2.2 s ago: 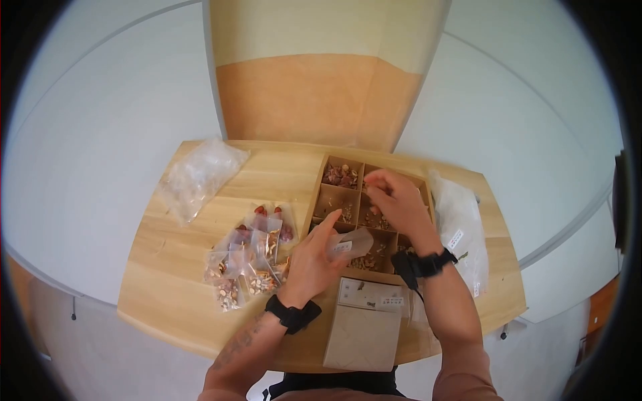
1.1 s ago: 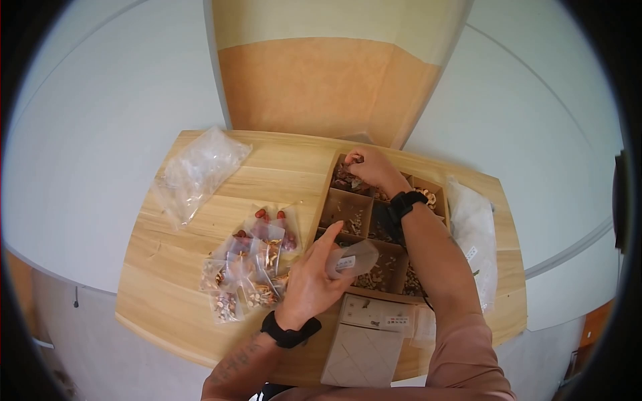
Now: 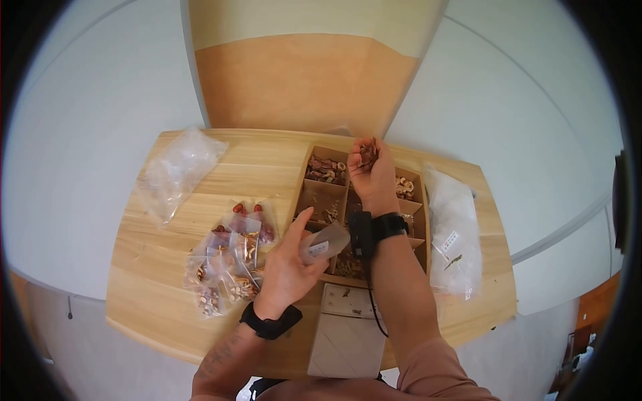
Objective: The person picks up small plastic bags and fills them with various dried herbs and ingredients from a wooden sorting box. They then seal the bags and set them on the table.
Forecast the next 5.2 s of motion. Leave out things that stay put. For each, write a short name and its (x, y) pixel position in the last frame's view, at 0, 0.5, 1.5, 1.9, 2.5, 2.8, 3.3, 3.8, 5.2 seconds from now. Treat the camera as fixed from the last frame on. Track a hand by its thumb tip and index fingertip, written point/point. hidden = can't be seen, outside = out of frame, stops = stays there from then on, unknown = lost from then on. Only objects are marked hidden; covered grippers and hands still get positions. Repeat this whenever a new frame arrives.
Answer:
handful of dried reddish-brown slices: (368, 154) (390, 205) (376, 242) (381, 241) (375, 236) (373, 237) (371, 241) (372, 236) (340, 256)
left hand: (319, 256)/(307, 209) (324, 252)/(308, 208) (323, 257)/(317, 211) (326, 259)/(323, 213) (329, 261)/(319, 211) (328, 258)/(318, 210) stops
right hand: (377, 137)/(367, 141) (407, 173)/(395, 181) (401, 210)/(383, 219) (409, 206)/(390, 215) (404, 204)/(387, 211) (403, 206)/(384, 212) (402, 208)/(382, 215) (398, 214)/(382, 215) (397, 215)/(382, 226)

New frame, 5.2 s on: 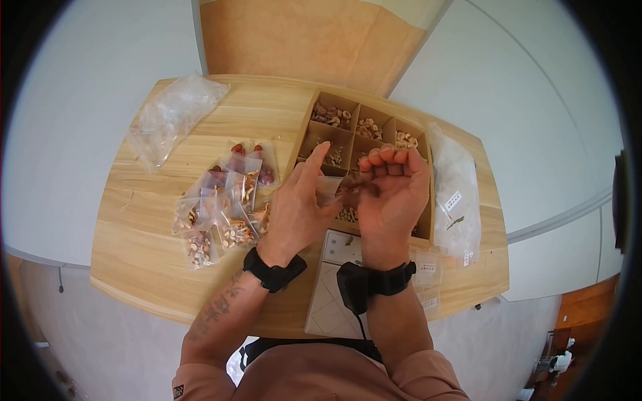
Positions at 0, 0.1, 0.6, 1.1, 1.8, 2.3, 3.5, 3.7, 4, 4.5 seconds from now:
handful of dried reddish-brown slices: (356, 186) (350, 186) (348, 185) (349, 184) (354, 187) (353, 187) (353, 186) (350, 190) (353, 187) (344, 180)
right hand: (415, 152)/(400, 161) (414, 152)/(400, 161) (409, 149)/(394, 161) (385, 140)/(362, 148) (399, 136)/(379, 147) (396, 138)/(376, 148) (390, 136)/(370, 137) (379, 135)/(357, 138) (396, 137)/(375, 133) (375, 152)/(365, 145)

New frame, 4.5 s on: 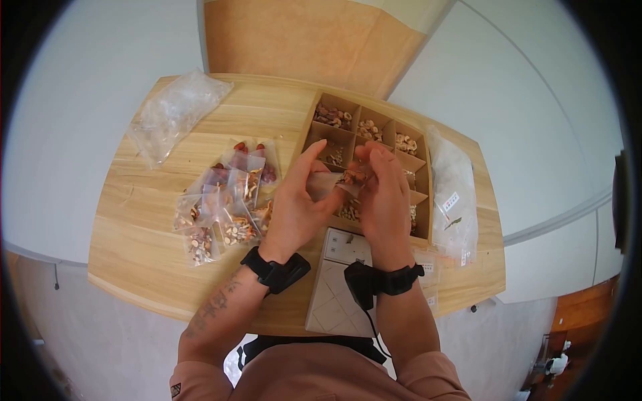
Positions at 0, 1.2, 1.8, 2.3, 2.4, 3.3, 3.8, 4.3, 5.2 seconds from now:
small clear labeled zip bag: (331, 184) (335, 189) (332, 186) (332, 181) (336, 178) (268, 148) (260, 169) (282, 183) (317, 194)
handful of dried reddish-brown slices: (347, 178) (340, 191) (332, 187) (331, 184) (334, 180) (265, 158) (257, 179) (275, 196) (306, 206)
single dried brown slice: hidden hidden hidden hidden hidden (304, 229) (303, 227) (349, 222) hidden
left hand: (336, 191)/(322, 143) (339, 199)/(334, 144) (342, 198)/(329, 137) (335, 200)/(318, 129) (338, 200)/(321, 130) (304, 172)/(261, 115) (292, 188)/(251, 126) (300, 205)/(267, 138) (326, 219)/(310, 151)
right hand: (378, 151)/(368, 145) (355, 183)/(350, 164) (349, 180)/(335, 156) (344, 164)/(339, 153) (345, 159)/(340, 149) (333, 226)/(329, 215) (311, 248)/(304, 239) (336, 228)/(334, 219) (388, 251)/(385, 242)

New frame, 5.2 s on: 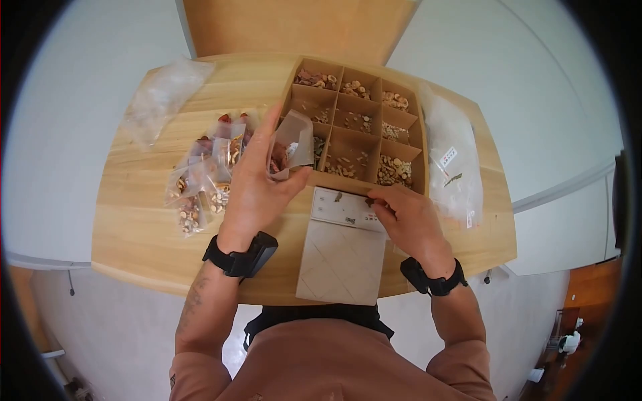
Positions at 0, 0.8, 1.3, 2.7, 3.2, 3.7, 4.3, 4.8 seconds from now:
small clear labeled zip bag: (290, 145) (304, 159) (314, 170) (308, 166) (312, 186) (328, 193) (330, 202) (332, 210)
handful of dried reddish-brown slices: (280, 158) (293, 171) (303, 178) (300, 179) (305, 194) (330, 197) (329, 209) (333, 214)
small dark dried herb piece: (369, 202) (382, 215) (386, 212) hidden hidden hidden hidden hidden
left hand: (303, 173)/(277, 102) (314, 183)/(295, 113) (320, 192)/(307, 120) (320, 204)/(290, 120) (328, 221)/(310, 149) (286, 220)/(280, 181) (306, 236)/(325, 203) (316, 232)/(326, 219)
right hand: (378, 206)/(375, 197) (382, 219)/(383, 212) (390, 215)/(388, 208) (331, 183)/(334, 175) (348, 199)/(348, 189) (348, 209)/(347, 203) (345, 218)/(343, 214) (346, 230)/(346, 225)

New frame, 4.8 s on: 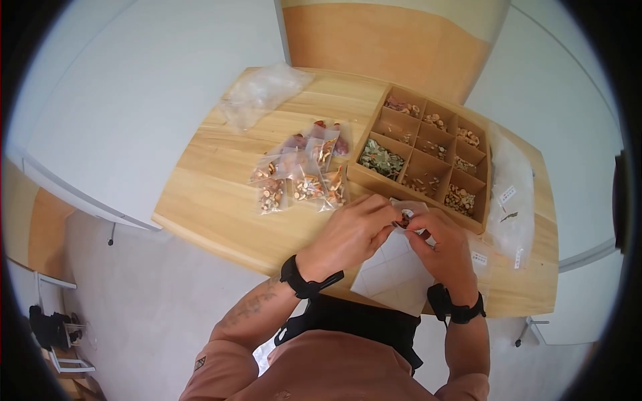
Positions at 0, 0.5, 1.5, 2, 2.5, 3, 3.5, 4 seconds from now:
small clear labeled zip bag: (403, 216) (364, 215) (301, 201) stops
handful of dried reddish-brown slices: (403, 220) (364, 221) (304, 209) stops
left hand: (387, 230)/(398, 218) (350, 227)/(355, 220) (285, 196)/(289, 178) outside unknown
right hand: (412, 234)/(413, 228) (407, 241)/(405, 226) (488, 286)/(487, 279) (477, 289)/(480, 284) (476, 287)/(477, 282) (459, 278)/(475, 260) (462, 278)/(477, 260) (478, 278)/(487, 265)

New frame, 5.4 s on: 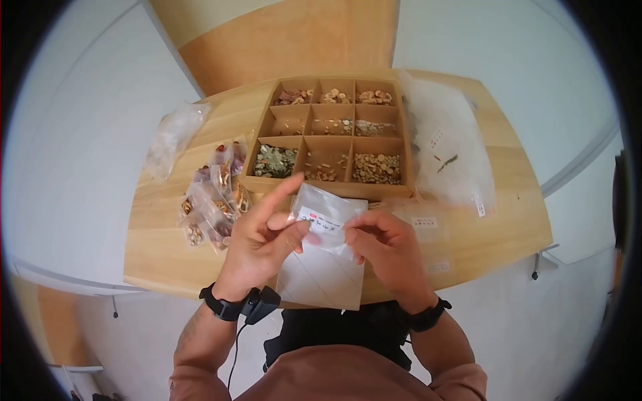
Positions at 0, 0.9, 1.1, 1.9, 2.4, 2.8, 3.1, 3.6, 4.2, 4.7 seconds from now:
small clear labeled zip bag: (323, 218) (272, 199) (269, 195) (263, 186) (277, 179) (270, 203) (266, 191) (267, 202) (270, 201) (273, 202)
left hand: (304, 226)/(303, 186) (264, 190)/(268, 188) (262, 189)/(266, 187) (253, 184)/(260, 169) (267, 211)/(253, 153) (271, 216)/(253, 148) (266, 209)/(241, 143) (264, 210)/(241, 145) (271, 215)/(247, 147) (268, 209)/(251, 146)
right hand: (346, 235)/(347, 228) (281, 185)/(284, 185) (278, 180)/(279, 179) (267, 191)/(260, 187) (280, 190)/(263, 170) (254, 219)/(246, 185) (249, 224)/(245, 188) (252, 230)/(252, 208) (246, 224)/(257, 203) (253, 216)/(258, 194)

